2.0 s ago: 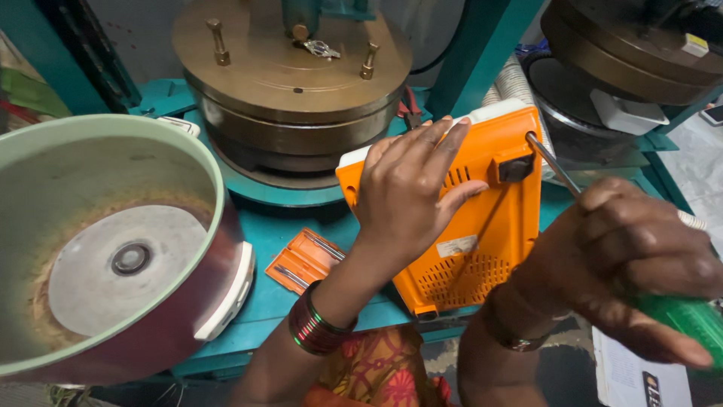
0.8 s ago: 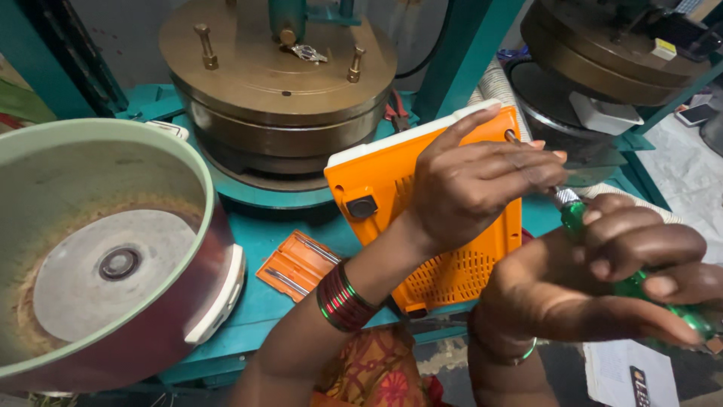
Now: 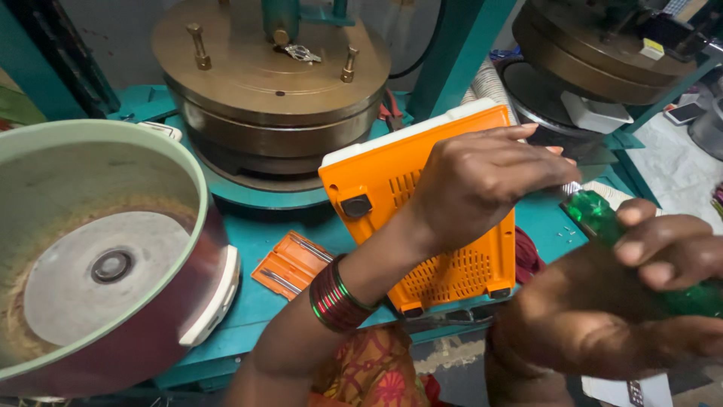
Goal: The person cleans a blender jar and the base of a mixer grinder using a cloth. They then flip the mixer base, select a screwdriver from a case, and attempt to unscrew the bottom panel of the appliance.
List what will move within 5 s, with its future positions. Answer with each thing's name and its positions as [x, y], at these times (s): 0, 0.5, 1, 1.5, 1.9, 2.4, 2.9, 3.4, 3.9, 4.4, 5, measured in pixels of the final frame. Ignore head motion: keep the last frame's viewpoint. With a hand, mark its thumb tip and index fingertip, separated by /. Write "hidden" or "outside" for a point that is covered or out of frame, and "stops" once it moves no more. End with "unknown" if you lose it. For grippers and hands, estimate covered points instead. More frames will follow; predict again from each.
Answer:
green-handled screwdriver: [587, 208] [580, 200] [572, 207] [587, 210] [591, 200] [586, 201] [600, 198] [594, 201] [605, 208] [597, 208] [605, 209]
small orange screwdriver bit case: [294, 267] [294, 267] [294, 267] [294, 267] [294, 267] [294, 267] [294, 267] [294, 267] [304, 279] [309, 272] [298, 276]
left hand: [532, 174]/[571, 170] [559, 188]/[551, 173] [553, 197]/[549, 173] [545, 172]/[571, 174] [564, 183]/[554, 174] [549, 190]/[554, 162] [540, 155]/[570, 164] [428, 204]/[421, 188] [318, 336]/[311, 261] [298, 322]/[327, 242] [306, 309]/[301, 238]
right hand: [707, 373]/[626, 306] [701, 295]/[641, 283] [691, 347]/[624, 304] [710, 363]/[639, 315] [718, 276]/[664, 265] outside/[664, 289] [721, 357]/[637, 302] outside/[658, 278] [639, 242]/[623, 259] [637, 235]/[619, 258] [635, 235]/[614, 249]

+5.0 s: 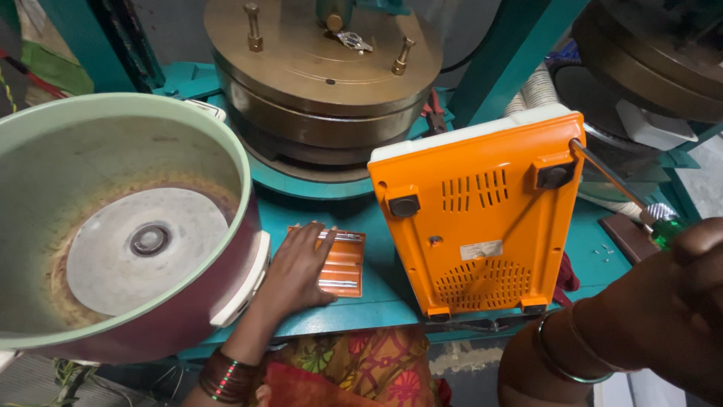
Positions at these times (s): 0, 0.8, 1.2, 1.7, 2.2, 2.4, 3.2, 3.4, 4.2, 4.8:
green-handled screwdriver: [667, 231] [664, 225] [661, 223] [656, 231] [668, 228] [667, 229] [679, 223] [683, 213] [695, 196] [687, 177]
small orange screwdriver bit case: [328, 262] [333, 265] [333, 243] [341, 89] [332, 58] [319, 55] stops
left hand: [331, 296]/[333, 225] [340, 288]/[338, 241] [345, 265]/[322, 213] [357, 127]/[323, 48] [333, 67]/[343, 23] [429, 112]/[438, 57] [655, 226]/[688, 194] [659, 211]/[672, 176] [662, 229]/outside [680, 209]/outside
right hand: [698, 262]/[673, 274] [691, 257]/[672, 275] [681, 250]/[669, 277] [688, 251]/[674, 263] outside/[721, 317] outside/[721, 325] outside/[711, 362] outside/[713, 359] outside outside/[697, 246]

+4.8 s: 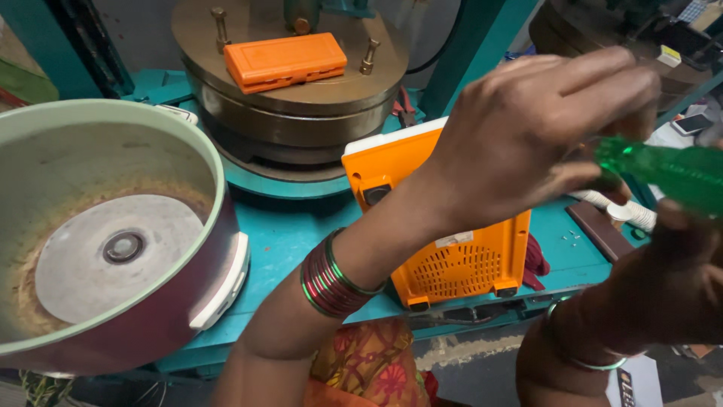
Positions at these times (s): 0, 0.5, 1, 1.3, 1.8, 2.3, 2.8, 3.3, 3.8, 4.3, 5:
green-handled screwdriver: [616, 155] [616, 151] [627, 155] [633, 147] [628, 159] [632, 159] [635, 159] [641, 163] [640, 159] [642, 162] [637, 164]
left hand: [613, 184]/[650, 75] [620, 184]/[660, 82] [626, 196]/[667, 140] [641, 195]/[659, 120] [640, 197]/[677, 100] [621, 191]/[669, 142] [620, 191]/[666, 144] [613, 184]/[675, 142] [629, 187]/[673, 123] [638, 192]/[663, 130] [612, 185]/[660, 128]
right hand: [657, 251]/[633, 218] [681, 278]/[655, 234] [659, 210]/[690, 214] [686, 201]/[688, 195] [684, 196]/[700, 174] [717, 219]/[717, 159] outside [717, 226]/outside [708, 209]/outside [719, 201]/outside outside

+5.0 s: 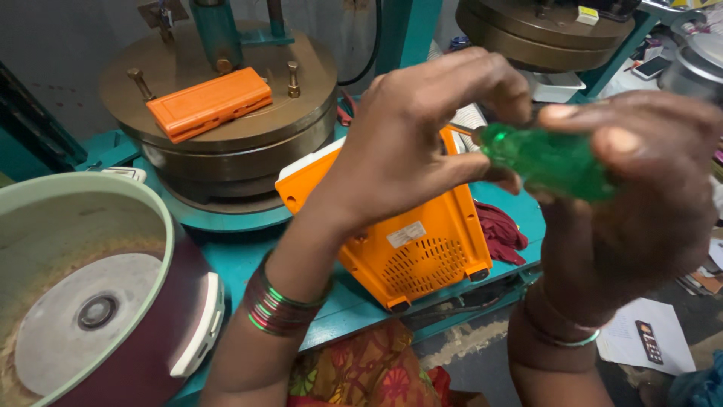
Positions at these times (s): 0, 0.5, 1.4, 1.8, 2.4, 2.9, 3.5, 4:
green-handled screwdriver: [502, 144] [511, 137] [462, 256] [462, 296] [516, 159] [472, 173] [463, 210] [441, 218]
orange and white mixer grinder base: [392, 206] [392, 206] [392, 206] [392, 206] [392, 206] [384, 209] [355, 239] [337, 262]
left hand: [497, 165]/[511, 107] [525, 167]/[501, 93] [298, 226]/[286, 213] [291, 247]/[273, 222] [330, 220]/[334, 186] [385, 114]/[387, 76] [401, 134]/[400, 114] [389, 139]/[374, 132]
right hand: [578, 170]/[605, 152] [588, 152]/[605, 139] [452, 261]/[463, 222] [564, 380]/[570, 325] [480, 161]/[490, 123] [445, 201]/[437, 136] [428, 227]/[427, 184] [408, 245]/[409, 165]

